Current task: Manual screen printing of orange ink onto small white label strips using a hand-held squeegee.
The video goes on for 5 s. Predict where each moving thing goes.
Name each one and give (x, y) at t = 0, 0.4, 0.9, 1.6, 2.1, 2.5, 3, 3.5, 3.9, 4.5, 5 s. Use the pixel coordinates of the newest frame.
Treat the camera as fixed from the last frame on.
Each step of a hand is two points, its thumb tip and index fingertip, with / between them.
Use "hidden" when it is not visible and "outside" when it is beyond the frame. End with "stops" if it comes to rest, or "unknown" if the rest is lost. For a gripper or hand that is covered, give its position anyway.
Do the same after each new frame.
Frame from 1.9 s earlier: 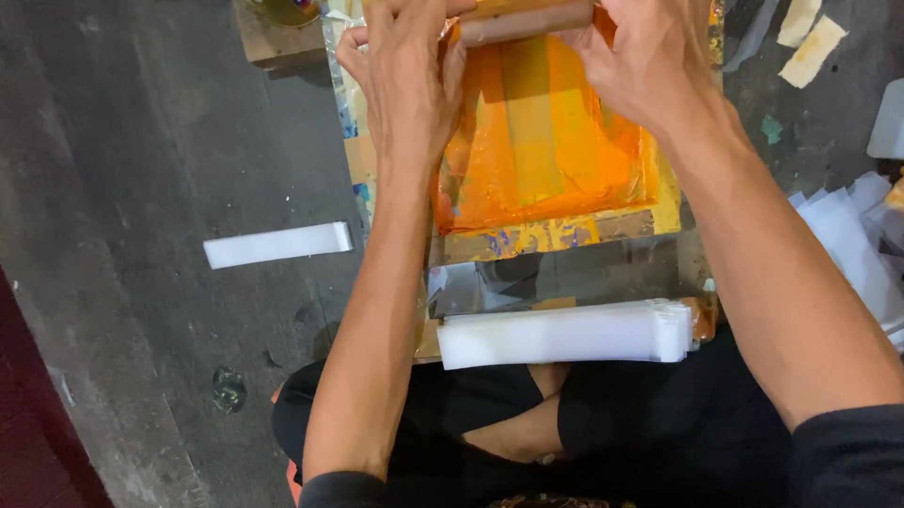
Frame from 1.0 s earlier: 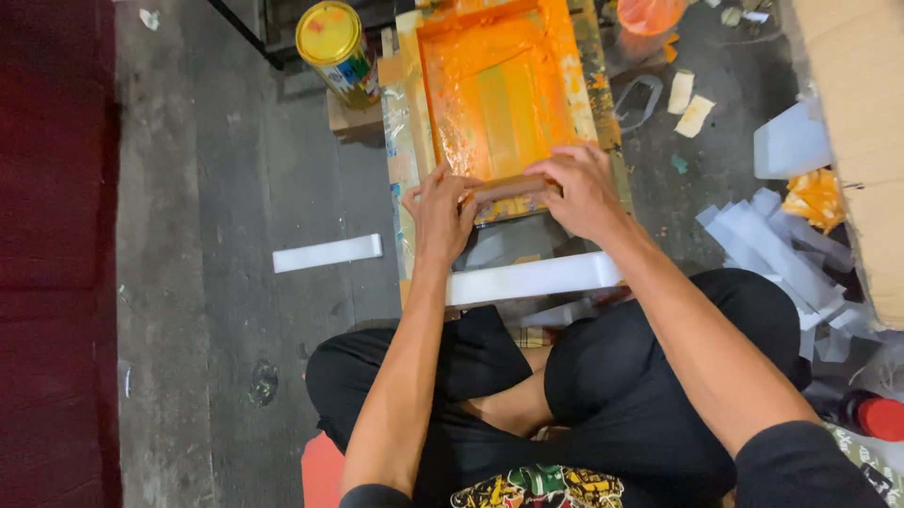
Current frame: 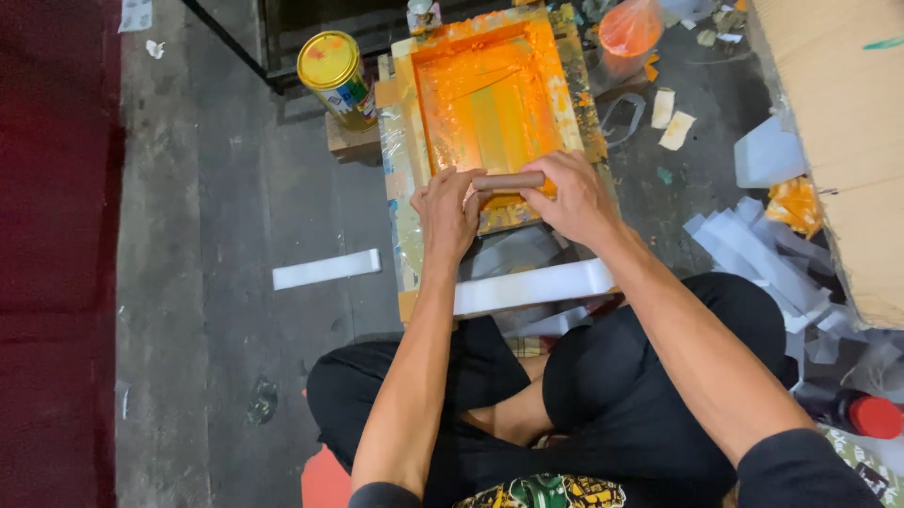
wooden squeegee: (508, 183) (572, 144) (559, 133) stops
wooden screen frame with orange ink: (490, 116) (490, 116) (496, 119) (498, 87) (491, 108) (484, 125) (485, 111) stops
translucent white label strip: hidden hidden hidden (489, 199) (497, 282) (493, 269) (351, 263) (297, 264) (320, 245) (299, 247) hidden
thick stack of white label strips: (534, 288) (534, 288) (534, 288) (534, 288) (534, 288) (534, 288) (534, 288) (534, 288) (534, 288) (534, 288) (500, 269)
left hand: (482, 193)/(483, 175) (471, 192)/(432, 168) (458, 235)/(422, 186) (439, 170)/(370, 129) (449, 214)/(387, 167) (440, 225)/(409, 196) (355, 239)/(348, 277) (270, 275)/(265, 271) (291, 250)/(283, 243) (346, 236)/(338, 226) (489, 277)/(476, 251)
right hand: (522, 191)/(524, 175) (564, 170)/(585, 177) (546, 234)/(550, 232) (520, 240)/(512, 224) (560, 246)/(546, 252) (509, 230)/(496, 233) (374, 223)/(355, 209) (351, 235)/(339, 222) (362, 224)/(359, 222) (377, 220)/(363, 216) (511, 264)/(508, 243)

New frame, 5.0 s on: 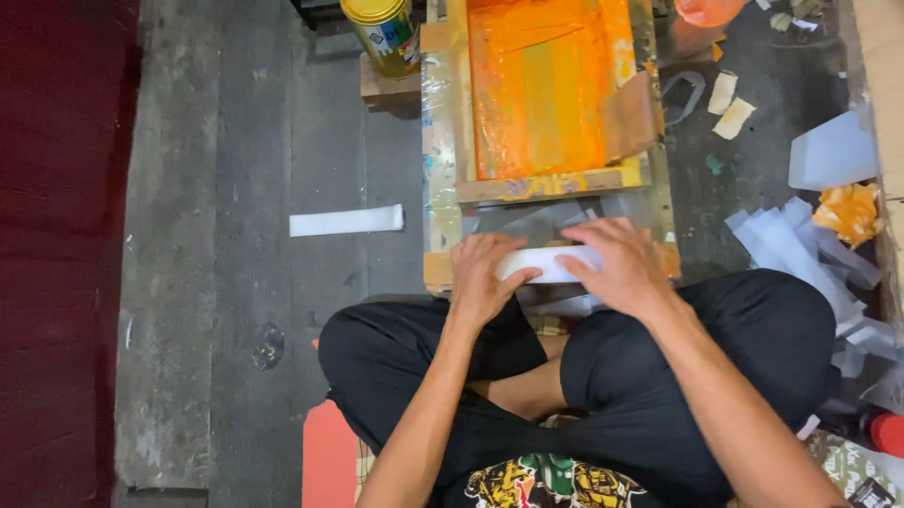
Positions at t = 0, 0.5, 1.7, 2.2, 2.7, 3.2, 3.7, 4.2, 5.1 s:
wooden screen frame with orange ink: (548, 85) (548, 85) (548, 85) (548, 85) (536, 97) (566, 41) (558, 34) (559, 30) (567, 83)
translucent white label strip: hidden (567, 220) (583, 273) (591, 242) (574, 241) (538, 182) (545, 156) (543, 152) (558, 204)
thick stack of white label strips: (548, 264) (569, 263) (566, 283) stops
left hand: (540, 273)/(527, 243) (540, 268)/(509, 226) (554, 282)/(555, 264) (497, 243)/(501, 233) (466, 218)/(451, 197) (462, 125)/(441, 114) (452, 107)/(433, 95) (446, 99)/(431, 90) (478, 193)/(454, 174)
right hand: (564, 261)/(563, 237) (597, 220)/(600, 222) (605, 273)/(599, 262) (666, 245)/(664, 204) (659, 253)/(636, 239) (589, 235)/(564, 224) (551, 224)/(537, 189) (558, 227)/(542, 203) (588, 269)/(570, 251)

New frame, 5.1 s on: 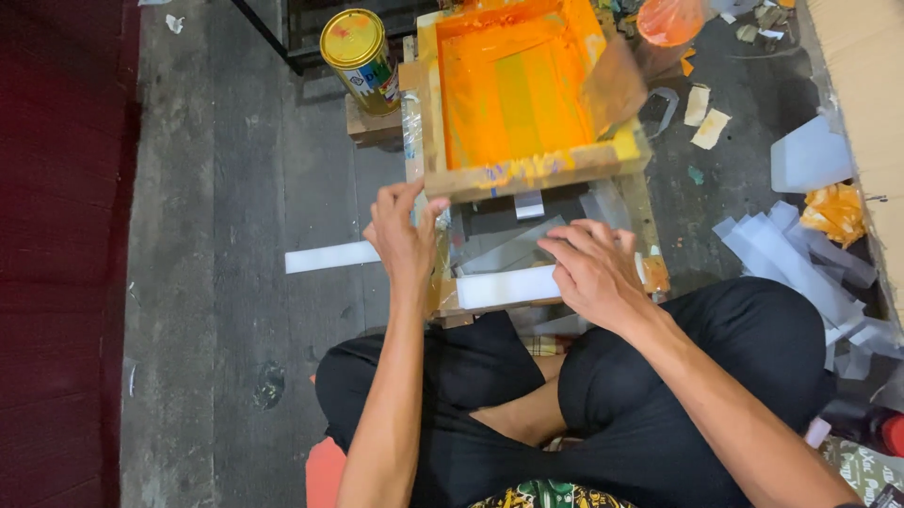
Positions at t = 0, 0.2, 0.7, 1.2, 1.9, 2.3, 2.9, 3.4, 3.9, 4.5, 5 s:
wooden screen frame with orange ink: (525, 87) (522, 105) (512, 112) stops
left hand: (449, 198)/(426, 180) (459, 225)/(436, 207) (501, 270)/(480, 231) (488, 304)/(491, 274) (489, 299)/(487, 273) (497, 293)/(486, 276) (506, 301)/(497, 253) (501, 307)/(499, 266) (400, 272)/(425, 245) (441, 274)/(468, 246) (449, 290)/(444, 268)
right hand: (562, 264)/(544, 248) (569, 270)/(547, 257) (559, 303)/(539, 262) (567, 294)/(562, 279) (568, 284)/(564, 271) (563, 287)/(562, 263) (564, 293)/(558, 256) (572, 295)/(567, 264) (625, 229)/(610, 223) (629, 240)/(588, 236) (636, 262)/(624, 237)

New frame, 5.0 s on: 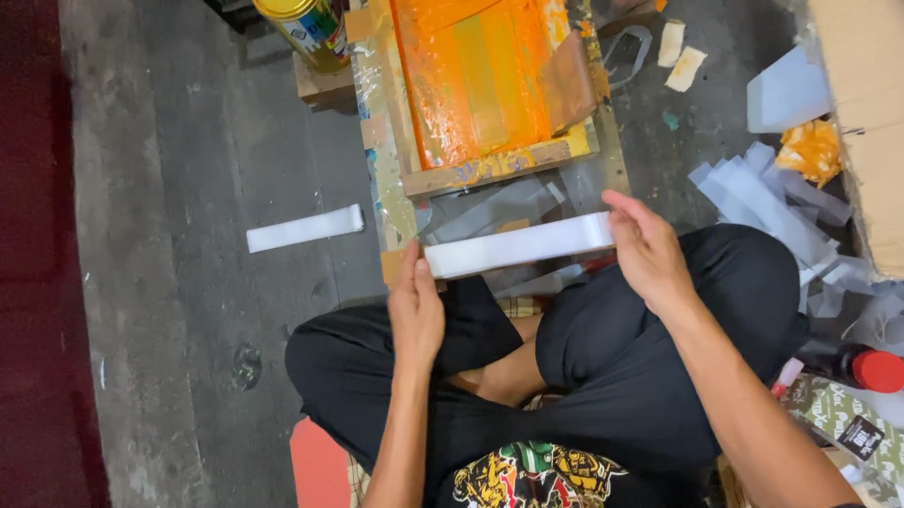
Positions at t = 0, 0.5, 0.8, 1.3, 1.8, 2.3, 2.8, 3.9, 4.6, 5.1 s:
wooden squeegee: (568, 82) (568, 82) (568, 82) (568, 82) (568, 82) (515, 45) (482, 30) (493, 156) (463, 7) (475, 24)
left hand: (422, 263)/(417, 240) (454, 260)/(421, 227) (475, 274)/(474, 223) (474, 272)/(476, 231) (472, 260)/(454, 214) (441, 113)/(424, 81) (455, 69)/(455, 37) (475, 173)/(464, 162) (431, 37)/(435, 18) (442, 55)/(445, 30)
right hand: (615, 224)/(602, 198) (601, 226)/(610, 182) (567, 256)/(552, 215) (564, 254)/(557, 223) (565, 189)/(582, 144) (515, 74)/(522, 53) (503, 56)/(489, 27) (501, 169)/(508, 145) (483, 23)/(479, 6) (493, 37)/(487, 30)

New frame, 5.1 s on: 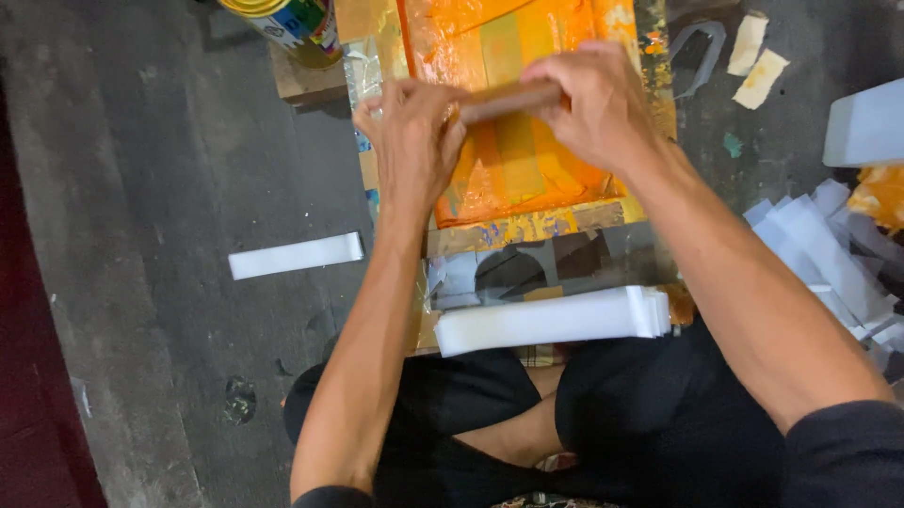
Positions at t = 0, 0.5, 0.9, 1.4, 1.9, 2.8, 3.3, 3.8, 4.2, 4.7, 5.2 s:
wooden squeegee: (510, 102) (524, 255) (522, 269) (520, 240) (483, 46) (522, 249) (515, 248) (519, 246) (519, 245) (516, 245) (516, 266)
left hand: (463, 122)/(468, 94) (479, 256)/(482, 238) (486, 267)/(478, 254) (473, 246)/(474, 231) (448, 64)/(443, 45) (476, 252)/(478, 235) (478, 251)/(474, 241) (483, 255)/(473, 250) (485, 257)/(473, 250) (484, 259)/(470, 250) (481, 268)/(480, 258)
right hand: (527, 95)/(521, 89) (549, 261)/(550, 240) (539, 269)/(543, 258) (547, 243)/(548, 233) (506, 54)/(504, 33) (551, 249)/(545, 239) (537, 251)/(549, 244) (539, 246)/(546, 230) (539, 245)/(544, 221) (540, 245)/(545, 220) (532, 255)/(542, 241)

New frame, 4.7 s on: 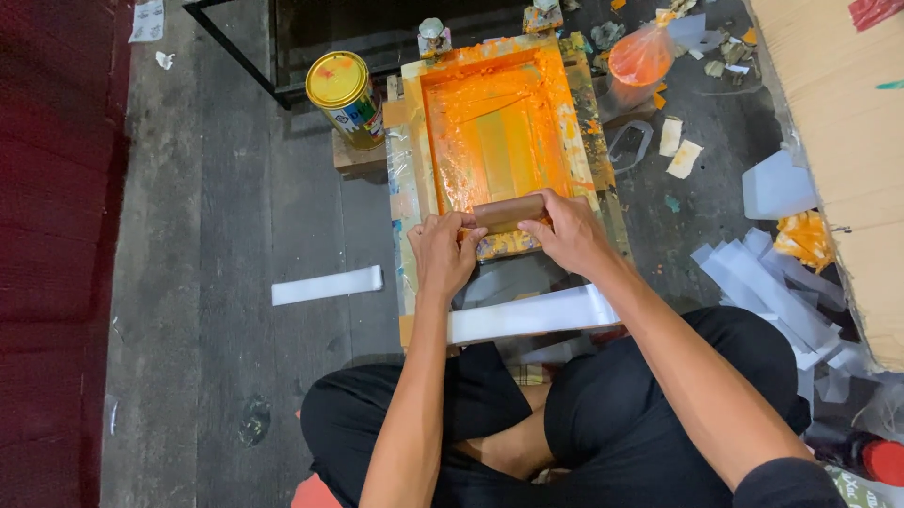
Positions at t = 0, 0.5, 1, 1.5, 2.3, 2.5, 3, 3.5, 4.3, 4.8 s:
wooden squeegee: (508, 213) (509, 219) (492, 97) (506, 174) (504, 207) (504, 210) (503, 211) (485, 110) (507, 194) (505, 208)
left hand: (485, 232)/(475, 227) (483, 230)/(482, 222) (465, 107)/(461, 98) (481, 182)/(479, 175) (485, 225)/(478, 220) (485, 226)/(478, 223) (485, 222)/(479, 221) (457, 116)/(461, 103) (477, 204)/(480, 196) (483, 224)/(477, 218)
right hand: (528, 223)/(531, 204) (521, 221)/(527, 209) (507, 105)/(511, 93) (527, 181)/(523, 164) (523, 218)/(527, 207) (523, 220)/(528, 210) (517, 217)/(521, 207) (507, 113)/(500, 100) (529, 196)/(524, 184) (522, 219)/(529, 207)

